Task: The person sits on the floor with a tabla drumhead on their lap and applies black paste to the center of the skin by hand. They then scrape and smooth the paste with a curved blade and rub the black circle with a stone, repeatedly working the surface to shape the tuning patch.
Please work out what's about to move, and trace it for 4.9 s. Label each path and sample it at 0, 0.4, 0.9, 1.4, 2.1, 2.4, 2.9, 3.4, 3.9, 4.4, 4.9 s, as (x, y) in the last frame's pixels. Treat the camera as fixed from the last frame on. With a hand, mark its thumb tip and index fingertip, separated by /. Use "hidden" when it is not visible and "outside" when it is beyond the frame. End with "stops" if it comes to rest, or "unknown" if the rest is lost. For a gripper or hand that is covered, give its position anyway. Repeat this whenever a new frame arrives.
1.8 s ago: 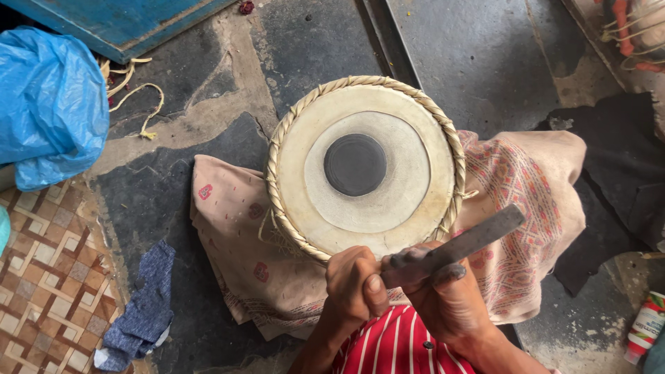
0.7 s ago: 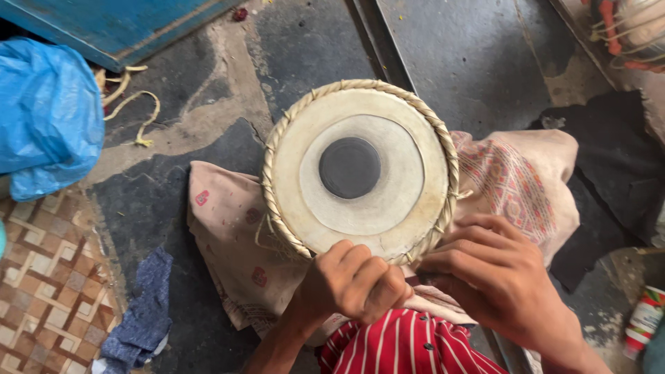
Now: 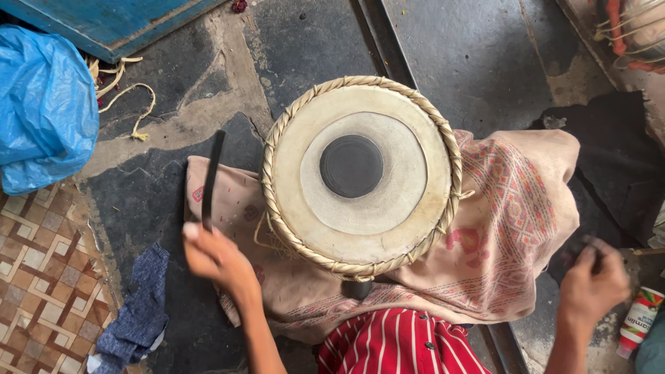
tabla drum: (362, 177) (362, 177) (362, 177) (350, 161) (346, 160) (349, 161) (347, 161) (347, 160) (347, 161) (351, 165) (345, 166)
curved metal blade: (212, 179) (257, 133) (253, 102) stops
left hand: (194, 230)/(218, 235) (250, 167)/(245, 167) (233, 166)/(225, 158) (256, 131)/(265, 123) (263, 177)/(243, 160) (295, 170)/(256, 142) (295, 170)/(256, 143) (295, 171)/(256, 143) (294, 170)/(259, 143) (311, 169)/(279, 135) (368, 217)/(370, 162)
right hand: (582, 258)/(576, 250) (573, 282)/(580, 266) (471, 226)/(462, 208) (427, 153)/(450, 118) (400, 173)/(384, 142) (383, 212)/(366, 176) (370, 217)/(361, 177) (362, 217)/(357, 175) (354, 225)/(354, 178) (374, 204)/(371, 162) (446, 178)/(447, 135)

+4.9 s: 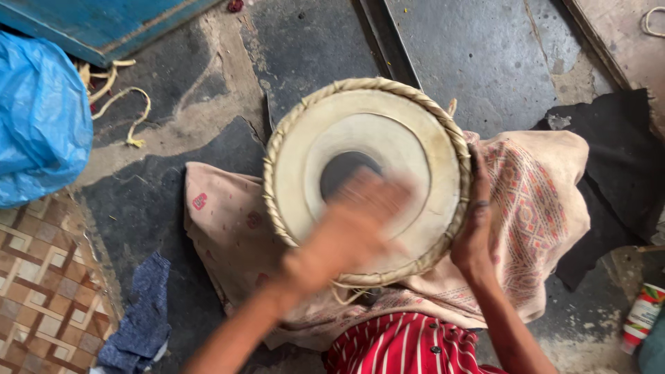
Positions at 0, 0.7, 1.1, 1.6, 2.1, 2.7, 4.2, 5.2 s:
tabla drum: (368, 181) (338, 184) (345, 187) (337, 188) (339, 184) (379, 175) (411, 160) (411, 171)
left hand: (396, 236)/(395, 177) (355, 267)/(347, 210) (352, 269)/(338, 207) (352, 254)/(340, 193) (337, 242)/(329, 177) (318, 214)/(274, 177) (376, 205)/(333, 185) (359, 221)/(336, 211)
right hand: (484, 197)/(476, 147) (424, 210)/(439, 159) (429, 212)/(449, 160) (415, 215)/(435, 162) (423, 211)/(443, 159) (461, 187)/(480, 138) (353, 108)/(349, 53) (371, 143)/(361, 95)

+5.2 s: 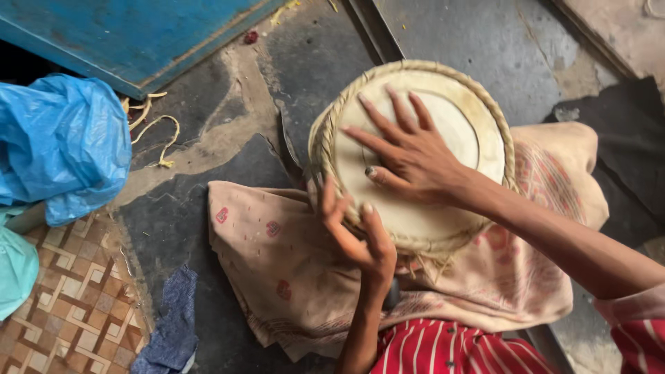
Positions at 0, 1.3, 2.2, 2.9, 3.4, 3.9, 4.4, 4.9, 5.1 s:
tabla drum: (414, 158) (424, 143) (397, 169) (366, 164) (352, 167) (388, 173) (388, 170) (399, 168) (402, 168)
left hand: (366, 205)/(344, 196) (388, 193)/(396, 198) (340, 230)/(314, 226) (357, 142)/(338, 99) (394, 185)/(379, 126) (443, 229)/(454, 169) (426, 174)/(408, 111) (461, 235)/(461, 160) (404, 243)/(393, 192)
right hand: (375, 137)/(362, 94) (385, 126)/(379, 83) (386, 84)/(373, 44) (466, 209)/(465, 177) (459, 154)/(429, 150) (623, 258)/(622, 240) (548, 244)/(538, 233) (537, 227)/(528, 218) (539, 227)/(531, 219)

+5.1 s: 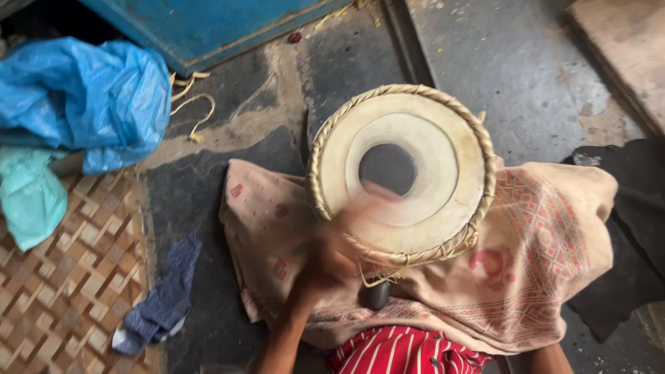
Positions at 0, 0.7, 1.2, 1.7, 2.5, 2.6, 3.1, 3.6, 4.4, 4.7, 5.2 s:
tabla drum: (401, 175) (401, 175) (395, 174) (394, 181) (388, 194) (392, 195) (388, 190) (392, 173) stops
curved metal blade: (306, 130) (306, 130) (306, 130) (306, 130) hidden hidden hidden (211, 151) (618, 360) (618, 360) (592, 349)
left hand: (385, 237)/(385, 190) (324, 210)/(332, 205) (321, 173)/(326, 170) (335, 129)/(332, 127) (341, 129)/(344, 130) (342, 129)/(345, 131) (327, 134)/(335, 137) (206, 138)/(225, 135) (332, 276)/(291, 260) (316, 317)/(298, 303) (324, 289)/(325, 283)
right hand: (531, 261)/(525, 252) (619, 293)/(634, 279) (491, 161)/(488, 153) (428, 92)/(415, 96) (419, 98)/(410, 100) (422, 102)/(412, 104) (446, 119)/(437, 116) (497, 195)/(498, 180) (598, 358)/(589, 356) (598, 351)/(630, 373) (392, 316)/(381, 300)

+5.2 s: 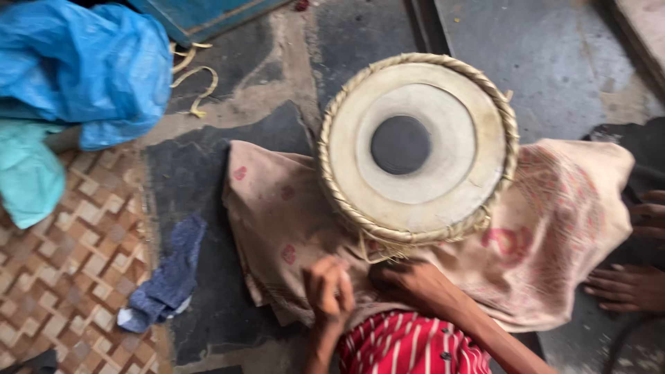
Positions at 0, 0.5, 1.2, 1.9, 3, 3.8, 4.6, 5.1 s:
smooth black stone: (382, 276) (382, 279) (387, 290) (421, 137) (412, 159) (420, 125) (450, 66) (416, 147)
left hand: (340, 270)/(340, 264) (449, 164)/(411, 104) (452, 176)/(445, 128) (364, 156)/(318, 131) (368, 144)/(338, 93) (337, 153)/(320, 130) (349, 139)/(313, 113) (340, 110)/(338, 89)
right hand: (405, 298)/(394, 282) (380, 295)/(380, 258) (395, 318)/(380, 290) (408, 137)/(420, 134) (420, 84)/(433, 57) (397, 120)/(416, 95) (414, 83)/(440, 50) (401, 138)/(415, 108)

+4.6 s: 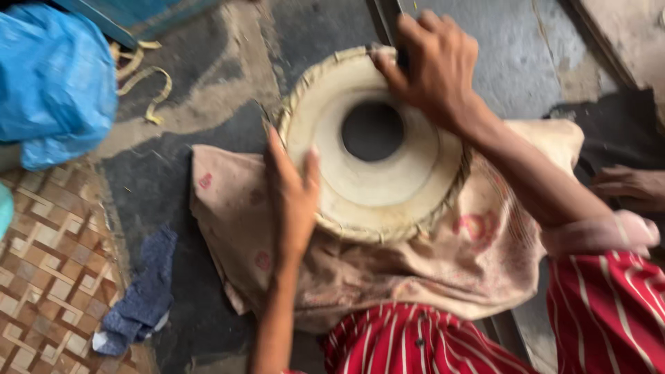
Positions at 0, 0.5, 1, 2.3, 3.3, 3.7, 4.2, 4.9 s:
tabla drum: (374, 145) (376, 151) (372, 155) (374, 151) (378, 151) (374, 153) (393, 140) (398, 136)
smooth black stone: (405, 60) (378, 147) (408, 102) (423, 88) (392, 121) (410, 122) (453, 69) (540, 63)
left hand: (308, 144)/(267, 119) (297, 113)/(293, 90) (340, 78)/(344, 55) (365, 81)/(367, 49) (339, 97)/(314, 61) (322, 178)/(277, 157) (352, 164)/(318, 139) (356, 162)/(333, 143)
right hand: (370, 81)/(393, 45) (362, 139)/(374, 107) (374, 112)/(400, 75) (398, 87)/(415, 74) (370, 116)/(388, 87) (401, 110)/(404, 105) (432, 68)/(448, 73) (528, 52)/(538, 72)

